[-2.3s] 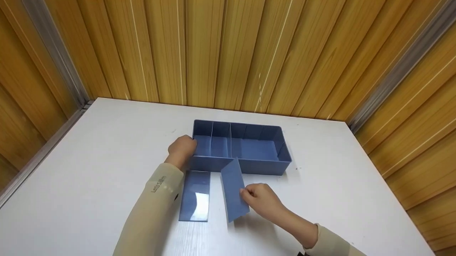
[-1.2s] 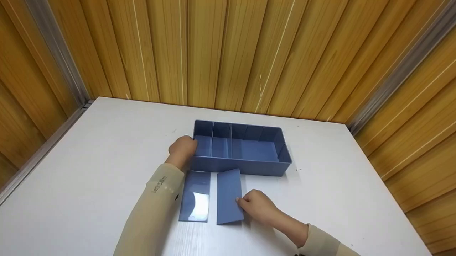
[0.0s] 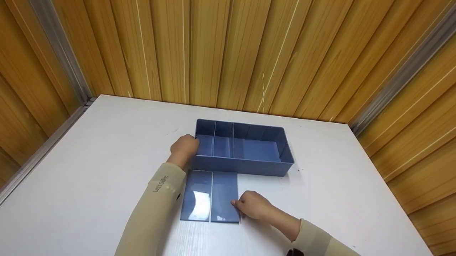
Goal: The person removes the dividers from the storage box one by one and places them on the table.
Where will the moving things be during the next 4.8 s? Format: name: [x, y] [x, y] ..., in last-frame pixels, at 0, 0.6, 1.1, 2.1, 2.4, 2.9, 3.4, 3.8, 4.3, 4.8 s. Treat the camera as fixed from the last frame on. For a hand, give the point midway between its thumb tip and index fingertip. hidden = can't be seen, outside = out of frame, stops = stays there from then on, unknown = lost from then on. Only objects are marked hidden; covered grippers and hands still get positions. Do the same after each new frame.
right hand: [241, 212] [242, 213] [241, 210] [241, 149] [238, 152] [238, 154] [239, 152] [239, 150] [240, 147] [242, 142]

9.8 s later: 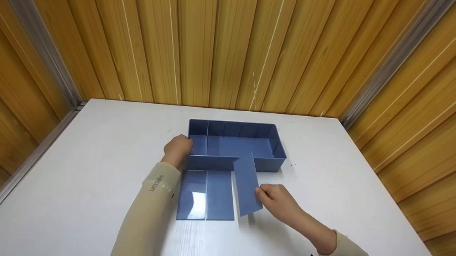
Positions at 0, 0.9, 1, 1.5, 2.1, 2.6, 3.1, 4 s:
blue plastic divider: [248, 184] [246, 191] [246, 191] [245, 192] [246, 194] stops
right hand: [264, 198] [261, 203] [261, 202] [262, 203] [265, 206] [264, 209] stops

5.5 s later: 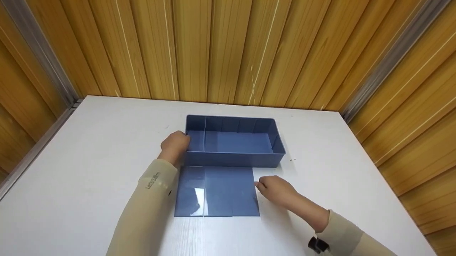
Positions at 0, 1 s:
right hand: [263, 192] [232, 134]

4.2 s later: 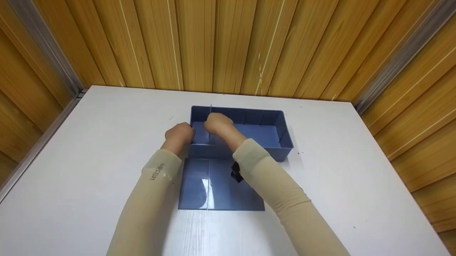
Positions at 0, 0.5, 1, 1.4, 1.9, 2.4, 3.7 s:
blue plastic divider: [210, 124] [210, 122] [211, 119] [210, 118] [210, 118] [211, 117] [211, 113]
right hand: [213, 130] [213, 124] [213, 122] [213, 121] [212, 119] [213, 116] [213, 111]

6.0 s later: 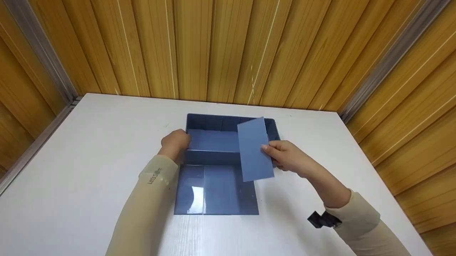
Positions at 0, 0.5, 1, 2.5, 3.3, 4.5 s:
blue plastic divider: hidden [270, 175] [273, 190] [269, 190] stops

